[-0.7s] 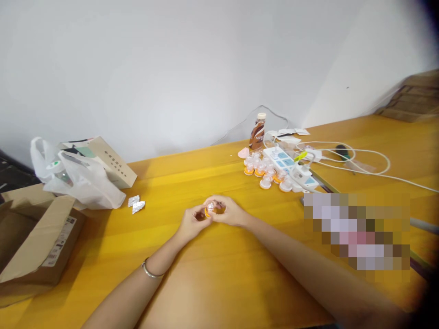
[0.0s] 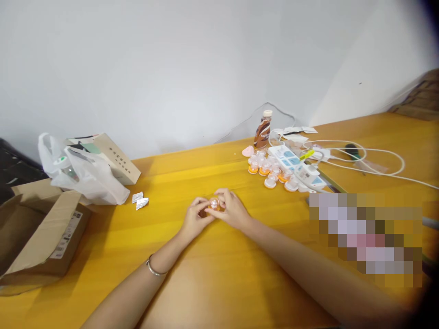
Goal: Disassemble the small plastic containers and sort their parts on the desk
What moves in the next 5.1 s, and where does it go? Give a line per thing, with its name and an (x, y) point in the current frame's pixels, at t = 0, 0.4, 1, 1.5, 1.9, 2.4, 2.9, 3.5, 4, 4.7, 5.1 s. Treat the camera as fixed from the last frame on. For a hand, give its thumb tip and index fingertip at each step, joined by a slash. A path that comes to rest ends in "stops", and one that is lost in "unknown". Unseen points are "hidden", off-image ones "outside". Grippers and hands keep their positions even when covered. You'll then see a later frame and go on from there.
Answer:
clear plastic cap: (214, 203) (214, 205) (213, 205) (213, 206) (213, 207) (214, 207) (214, 207) (214, 206) (215, 203) (229, 164) (222, 166)
right hand: (210, 210)/(213, 193) (213, 209)/(211, 197) (210, 211)/(215, 201) (212, 211)/(222, 212) (212, 209)/(218, 208) (213, 213)/(210, 200) (213, 210)/(212, 198) (213, 212)/(210, 198) (214, 206)/(212, 197) (223, 166)/(225, 162) (225, 178)/(224, 173)

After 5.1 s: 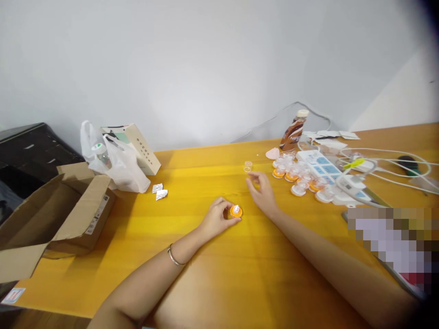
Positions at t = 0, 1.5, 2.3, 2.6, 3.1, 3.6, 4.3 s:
round orange plastic lid: (236, 212) (243, 232) (245, 248) stops
small white printed packet: (236, 208) (247, 197) (244, 215) (240, 214) (238, 215) (241, 220) (241, 222)
left hand: (240, 219)/(236, 210) (246, 243)/(249, 227) (238, 222)/(238, 209) (242, 221)/(244, 213) (242, 221)/(241, 215) (241, 225)/(244, 218) (237, 226)/(242, 217)
right hand: (249, 180)/(248, 174) (246, 200)/(245, 203) (246, 217)/(243, 224) (242, 216)/(241, 225) (244, 216)/(243, 223) (242, 217)/(241, 222) (243, 223)/(238, 222)

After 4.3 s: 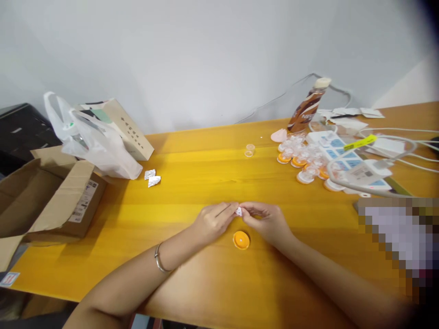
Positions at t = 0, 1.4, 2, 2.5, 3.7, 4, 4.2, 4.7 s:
small white printed packet: (239, 211) (236, 205) (241, 205) (242, 203) (258, 179) (257, 179) (248, 179) (241, 180)
small white printed packet: hidden hidden (234, 202) (234, 203) (224, 193) (228, 196) stops
left hand: (234, 215)/(240, 206) (238, 210)/(238, 202) (236, 207)/(235, 200) (236, 209)/(235, 199) (226, 198)/(227, 186) (229, 202)/(232, 189) stops
right hand: (241, 212)/(236, 211) (241, 208)/(240, 199) (239, 212)/(240, 202) (240, 209)/(239, 201) (258, 182)/(257, 177) (256, 180)/(257, 178) (248, 181)/(249, 178) (246, 185)/(244, 185)

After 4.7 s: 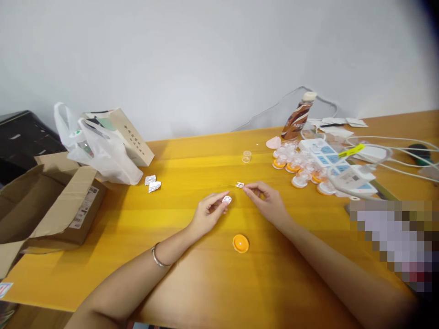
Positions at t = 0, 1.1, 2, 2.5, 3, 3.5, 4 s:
small white printed packet: (226, 199) (233, 203) (232, 203) (232, 205) (234, 208) (237, 190) hidden
left hand: (229, 203)/(231, 192) (232, 205)/(231, 205) (229, 204)/(231, 199) (229, 204)/(232, 202) (230, 207)/(232, 205) (224, 197)/(225, 195) (227, 201)/(227, 199)
right hand: (244, 189)/(243, 189) (233, 205)/(232, 200) (236, 209)/(231, 209) (237, 208)/(233, 211) (239, 209)/(237, 213) (242, 192)/(236, 194) (233, 204)/(233, 192)

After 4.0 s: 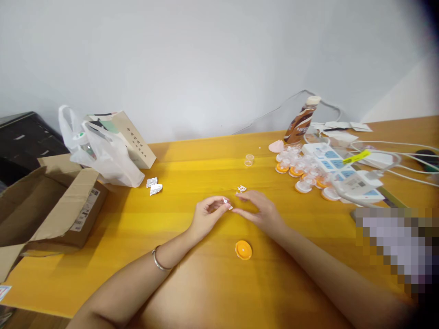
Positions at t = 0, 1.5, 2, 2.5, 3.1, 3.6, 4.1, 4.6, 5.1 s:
round orange plastic lid: (244, 249) (244, 249) (244, 249) (244, 249) (244, 249) (243, 236) (241, 229) (206, 177) (210, 180)
narrow crumpled white packet: (226, 202) (271, 186) stops
left hand: (230, 206)/(230, 204) (236, 215)/(236, 211) (231, 208)/(236, 212) (230, 209)/(236, 212) (247, 271)/(249, 247) (245, 249)/(248, 231) (244, 239)/(245, 222) (207, 181)/(206, 170) (216, 190)/(216, 173)
right hand: (236, 209)/(235, 197) (269, 186)/(267, 185) (250, 193)/(251, 185) (232, 193)/(232, 188) (256, 232)/(245, 216) (245, 243)/(243, 231) (246, 241)/(242, 229) (247, 240)/(240, 226) (247, 240)/(240, 225)

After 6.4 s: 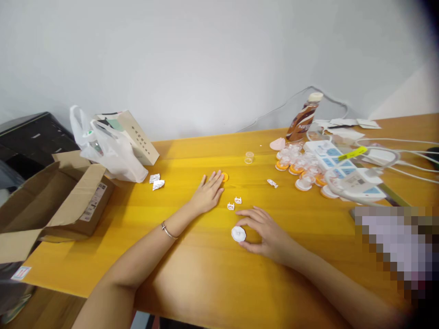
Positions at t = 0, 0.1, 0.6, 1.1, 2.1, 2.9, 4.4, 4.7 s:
left hand: (222, 189)/(225, 174) (222, 189)/(224, 173) (237, 234)/(239, 231) (237, 231)/(238, 231) (195, 201)/(198, 199) (241, 237)/(244, 234) (190, 198)/(192, 196) (192, 200)/(194, 199)

